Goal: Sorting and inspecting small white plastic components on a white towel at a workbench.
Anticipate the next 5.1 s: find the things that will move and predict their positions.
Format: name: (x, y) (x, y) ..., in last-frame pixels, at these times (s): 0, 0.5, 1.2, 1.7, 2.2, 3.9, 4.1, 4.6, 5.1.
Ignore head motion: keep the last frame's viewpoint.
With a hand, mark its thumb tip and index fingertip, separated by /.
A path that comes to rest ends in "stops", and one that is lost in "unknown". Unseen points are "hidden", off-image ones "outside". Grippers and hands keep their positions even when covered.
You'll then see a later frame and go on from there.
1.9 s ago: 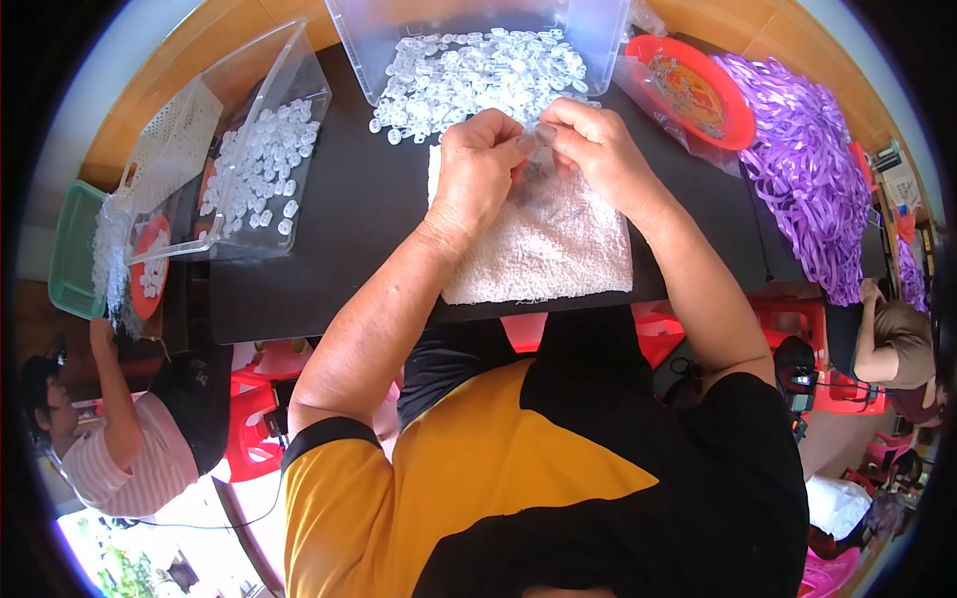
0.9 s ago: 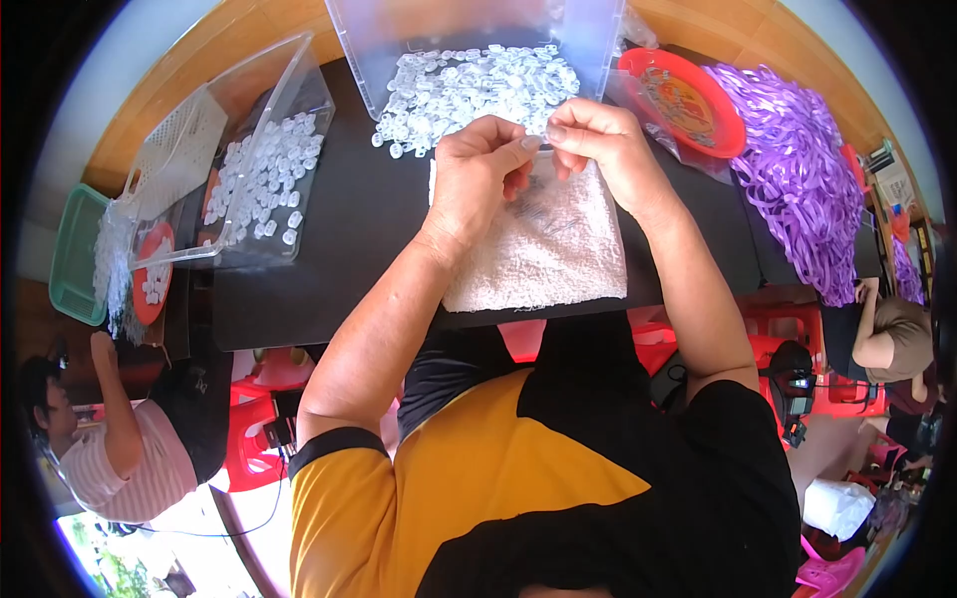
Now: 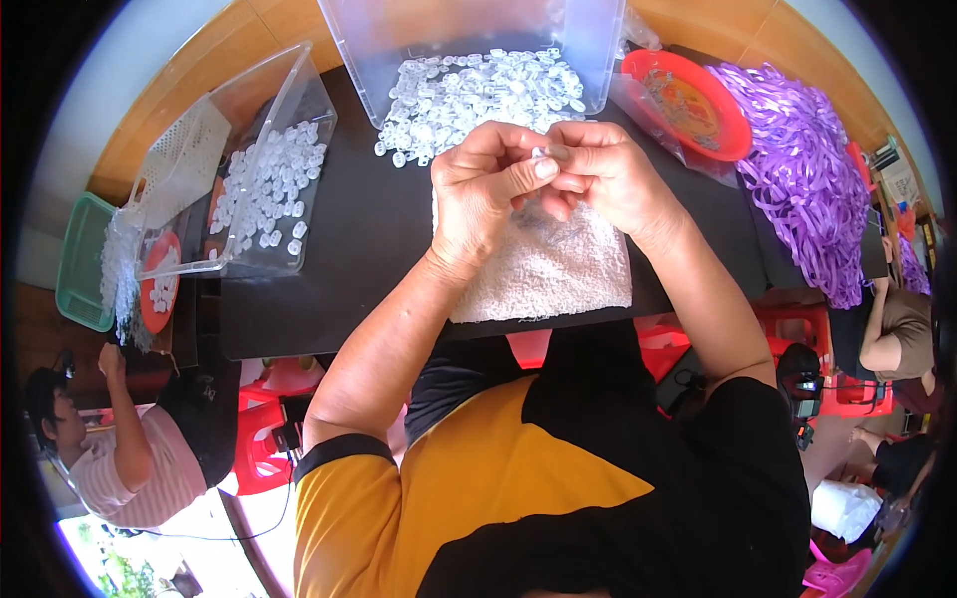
small translucent white plastic clip: (540, 154) (538, 151) (537, 161) (539, 152) (449, 99) hidden hidden hidden hidden
small translucent white plastic clip half: hidden hidden hidden hidden hidden (559, 114) (558, 113) (555, 116) (538, 133)
left hand: (552, 159)/(541, 146) (548, 154)/(539, 142) (557, 171)/(536, 154) (560, 166)/(542, 147) (430, 104)/(415, 96) (530, 164)/(523, 160) (532, 166)/(524, 160) (527, 160)/(523, 153) (535, 135)/(533, 142)
right hand: (557, 140)/(559, 172) (553, 141)/(556, 172) (550, 150)/(549, 175) (556, 139)/(551, 164) (567, 114)/(557, 135) (559, 117)/(567, 131) (557, 117)/(567, 130) (554, 121)/(567, 135) (547, 145)/(540, 125)

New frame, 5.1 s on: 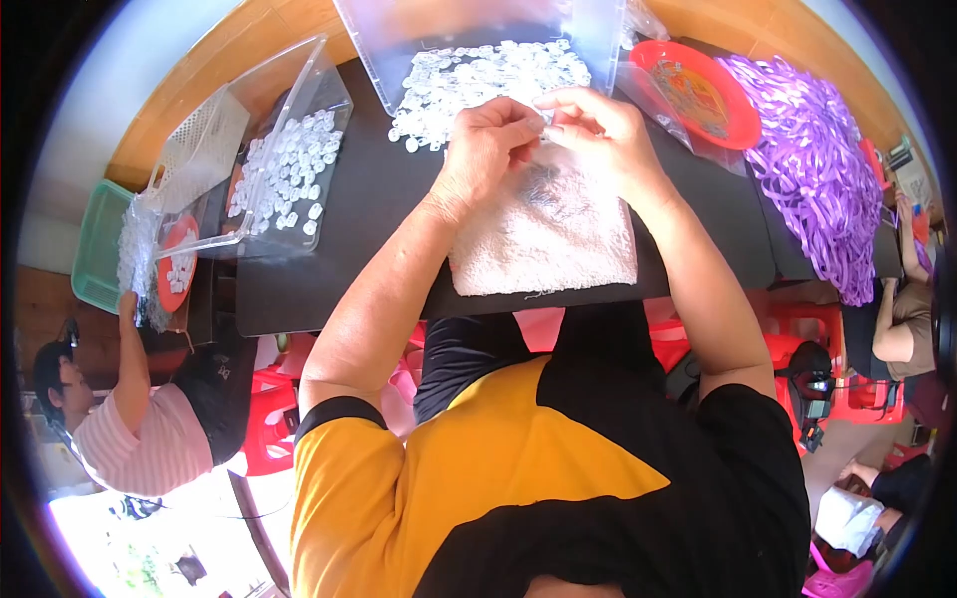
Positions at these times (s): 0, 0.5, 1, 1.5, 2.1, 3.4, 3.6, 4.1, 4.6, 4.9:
small translucent white plastic clip half: (544, 120) (547, 125) (546, 151) (539, 152) (559, 120) (534, 106) stops
small translucent white plastic clip half: hidden hidden hidden hidden (505, 108) (530, 110) stops
left hand: (542, 122)/(540, 129) (542, 119)/(547, 132) (478, 139)/(466, 124) (509, 128)/(500, 114) (510, 111)/(503, 109) (527, 106)/(526, 108) (522, 108)/(524, 108) (517, 107)/(520, 106) (524, 111)/(524, 106) (525, 112)/(524, 107)
right hand: (553, 131)/(547, 112) (557, 134)/(554, 128) (549, 152)/(547, 145) (544, 151)/(544, 146) (560, 123)/(558, 119) (541, 105)/(539, 101) stops

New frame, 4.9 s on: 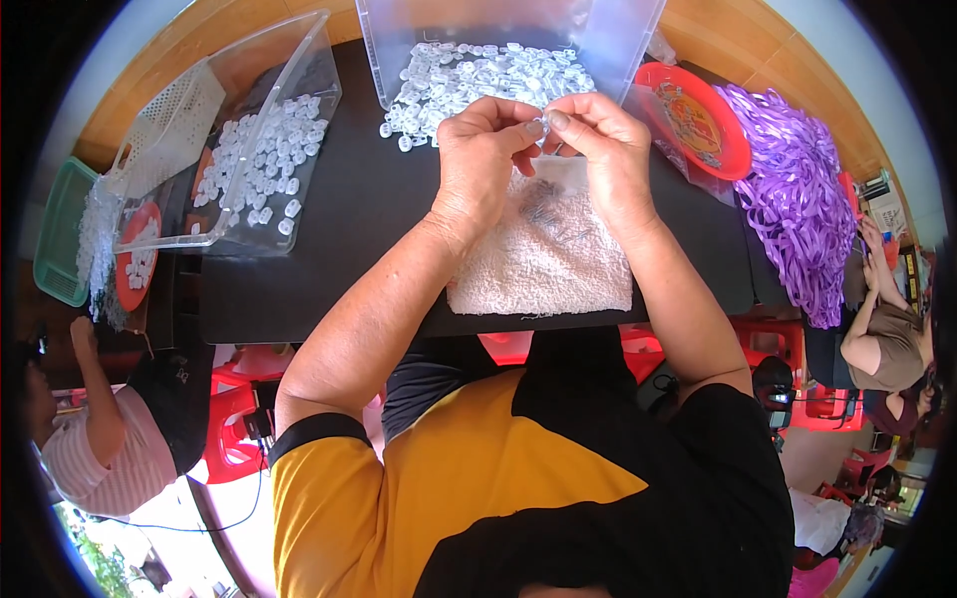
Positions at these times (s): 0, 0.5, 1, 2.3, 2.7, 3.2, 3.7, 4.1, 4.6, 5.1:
right hand: (555, 114)/(551, 113) (544, 122)/(539, 122) (540, 124)/(532, 126) (548, 120)/(542, 121) (549, 120)/(544, 121) (548, 120)/(542, 123) (549, 120)/(544, 123) (549, 120)/(545, 122) (542, 121)/(537, 127) (546, 125)/(547, 125)

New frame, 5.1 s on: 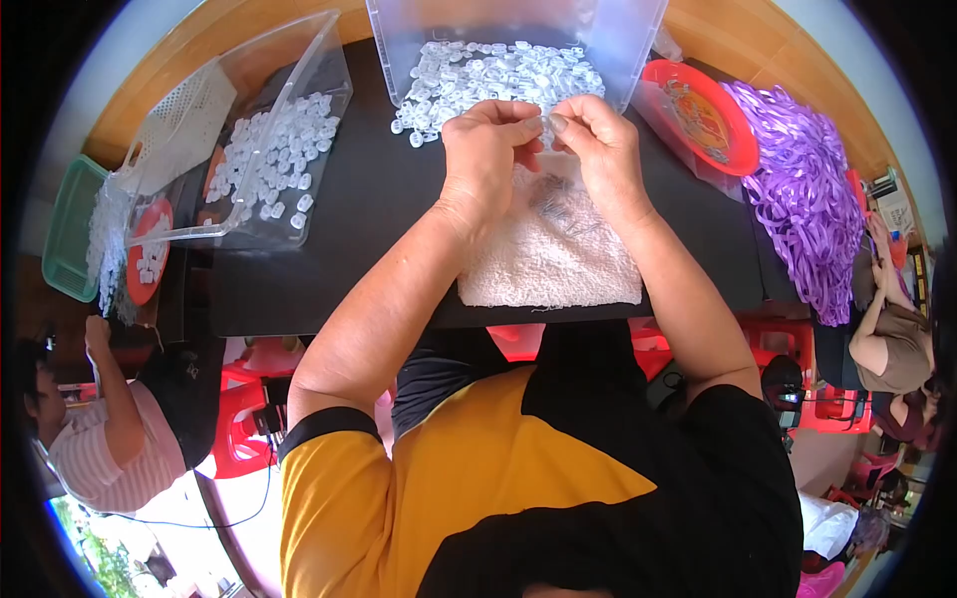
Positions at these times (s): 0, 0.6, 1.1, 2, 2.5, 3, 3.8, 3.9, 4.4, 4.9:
small translucent white plastic clip half: (544, 129) (540, 136) (546, 128) (547, 122) (547, 134) (551, 134) (557, 147) stops
left hand: (535, 121)/(536, 116) (536, 123)/(535, 120) (538, 121)/(539, 117) (545, 122)/(547, 123) (544, 130)/(545, 130) (547, 130)/(547, 131) (555, 145)/(555, 145) (556, 147)/(555, 147) stops
right hand: (554, 120)/(555, 121) (546, 123)/(546, 126) (553, 118)/(553, 121) (557, 118)/(556, 114) (592, 157)/(586, 151) (591, 170)/(588, 167) (604, 178)/(600, 176) (608, 203)/(603, 202) (587, 227)/(583, 225) (610, 182)/(605, 179)

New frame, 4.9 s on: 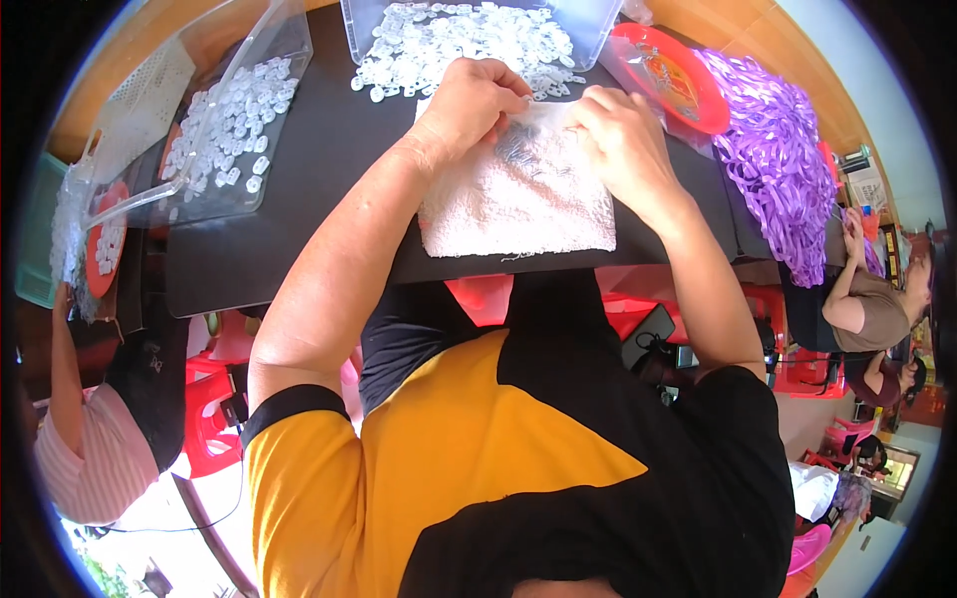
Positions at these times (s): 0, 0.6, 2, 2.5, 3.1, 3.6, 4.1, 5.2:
small translucent white plastic clip half: (528, 102) (526, 80) (520, 73) (521, 74) (519, 76) (514, 74) (502, 72) hidden
left hand: (523, 105)/(527, 101) (525, 82)/(525, 77) (517, 72)/(514, 80) (516, 72)/(513, 79) (516, 77)/(511, 84) (509, 73)/(506, 82) (500, 69)/(499, 78) (483, 64)/(484, 71)
right hand: (581, 132)/(576, 130) (559, 81)/(563, 83) (533, 68)/(538, 63) (532, 69)/(539, 65) (531, 74)/(535, 72) (524, 68)/(521, 70) (532, 67)/(529, 65) (511, 114)/(504, 113)

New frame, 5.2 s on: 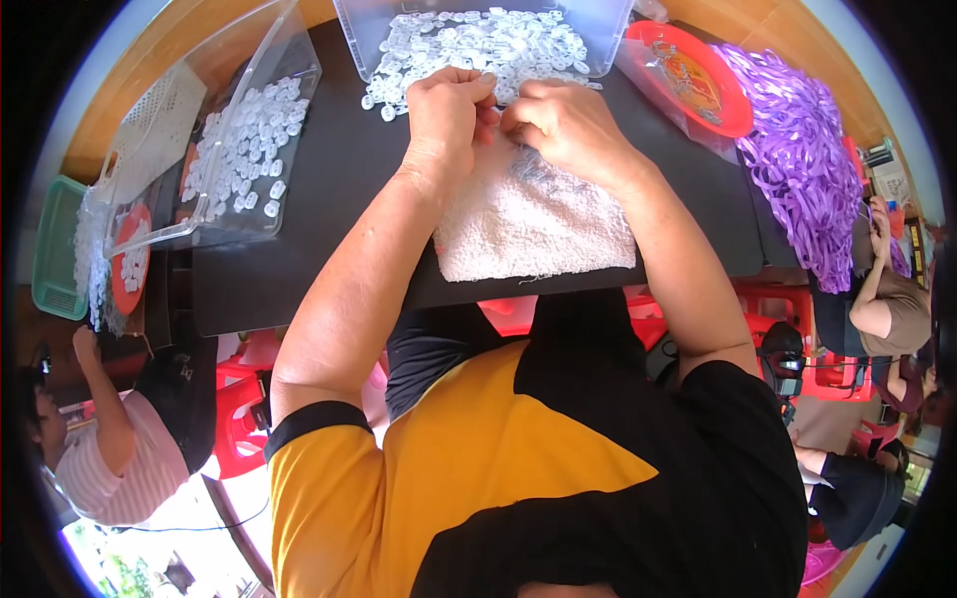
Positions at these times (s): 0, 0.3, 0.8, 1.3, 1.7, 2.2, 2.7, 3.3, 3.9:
small translucent white plastic clip half: hidden hidden hidden hidden hidden (536, 79) (537, 86) (533, 85) (504, 79)
left hand: (491, 77)/(493, 84) (494, 77)/(495, 83) (484, 66)/(498, 72) (480, 64)/(494, 70) (483, 69)/(498, 75) (525, 78)/(530, 85) (533, 86)/(532, 94) (528, 87)/(526, 94) (501, 78)/(504, 85)
right hand: (524, 127)/(517, 127) (528, 117)/(523, 109) (496, 134)/(486, 125) (502, 124)/(493, 119) (498, 133)/(486, 124) (556, 75)/(550, 65) (551, 85)/(547, 71) (542, 79)/(538, 66) (552, 72)/(552, 65)

